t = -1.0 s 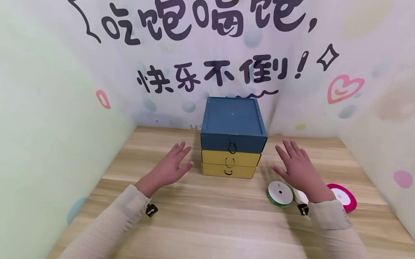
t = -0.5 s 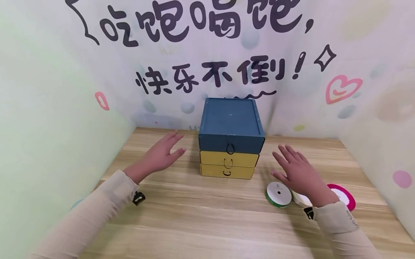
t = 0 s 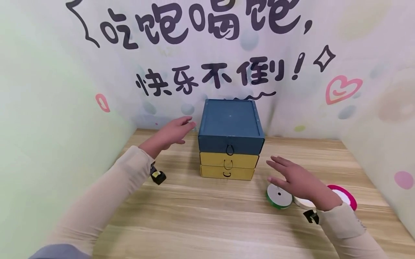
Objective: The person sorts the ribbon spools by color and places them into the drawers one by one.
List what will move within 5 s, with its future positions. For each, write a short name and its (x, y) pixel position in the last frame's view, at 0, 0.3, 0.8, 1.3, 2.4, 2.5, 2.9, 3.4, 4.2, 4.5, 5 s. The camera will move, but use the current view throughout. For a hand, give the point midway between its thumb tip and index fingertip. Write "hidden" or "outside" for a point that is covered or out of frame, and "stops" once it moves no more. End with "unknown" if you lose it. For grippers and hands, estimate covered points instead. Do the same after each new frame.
left hand: (193, 120) (199, 112) (205, 108) stops
right hand: (266, 171) (262, 170) (258, 166) (250, 164) (231, 150) (230, 150) (224, 148) (217, 149) (215, 152) (215, 154) (215, 158)

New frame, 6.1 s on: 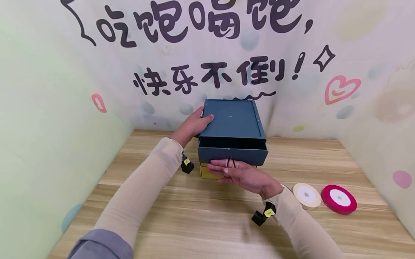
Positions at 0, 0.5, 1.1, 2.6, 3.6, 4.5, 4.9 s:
blue drawer: (232, 153) (233, 155) (233, 157) (234, 165) (235, 170) (234, 174) (234, 174)
right hand: (216, 166) (216, 172) (216, 178) (217, 196) (218, 207) (215, 214) (216, 216)

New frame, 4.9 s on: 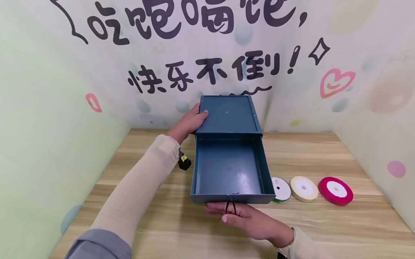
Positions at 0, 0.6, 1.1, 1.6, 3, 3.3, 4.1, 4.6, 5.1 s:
right hand: (214, 212) (216, 221) (229, 226) (239, 240) (301, 172) (312, 168) (323, 180) (323, 185) (323, 187)

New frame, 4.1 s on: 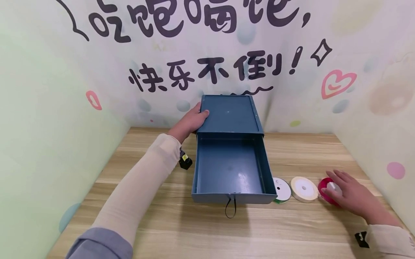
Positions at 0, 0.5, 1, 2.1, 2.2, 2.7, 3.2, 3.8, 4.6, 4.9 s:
magenta ribbon spool: (335, 191) (335, 191) (334, 190) (336, 185) (337, 183) (332, 171) (324, 158) (315, 141) (300, 130) (291, 129)
right hand: (323, 181) (323, 186) (322, 188) (324, 184) (325, 181) (322, 170) (314, 157) (302, 142) (293, 134) (285, 133)

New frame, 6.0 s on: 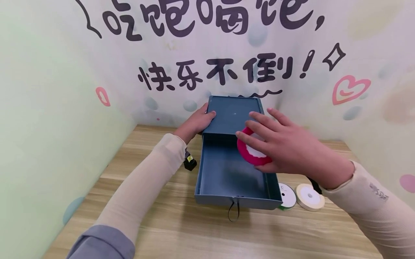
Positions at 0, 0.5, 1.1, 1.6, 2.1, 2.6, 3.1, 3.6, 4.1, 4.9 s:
magenta ribbon spool: (256, 146) (246, 152) (239, 159) (237, 161) (236, 162) stops
right hand: (249, 152) (238, 159) (231, 165) (229, 167) stops

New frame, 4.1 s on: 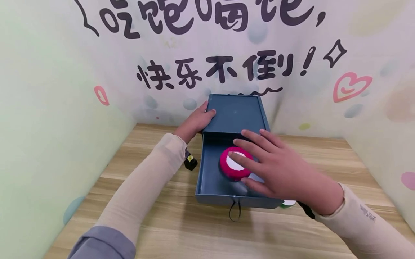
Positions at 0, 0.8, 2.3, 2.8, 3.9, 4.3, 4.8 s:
blue drawer: (238, 173) (238, 173) (233, 154) (234, 145) (234, 142) stops
right hand: (236, 170) (221, 182) (228, 140) (230, 126) (231, 122) (254, 124) (258, 149)

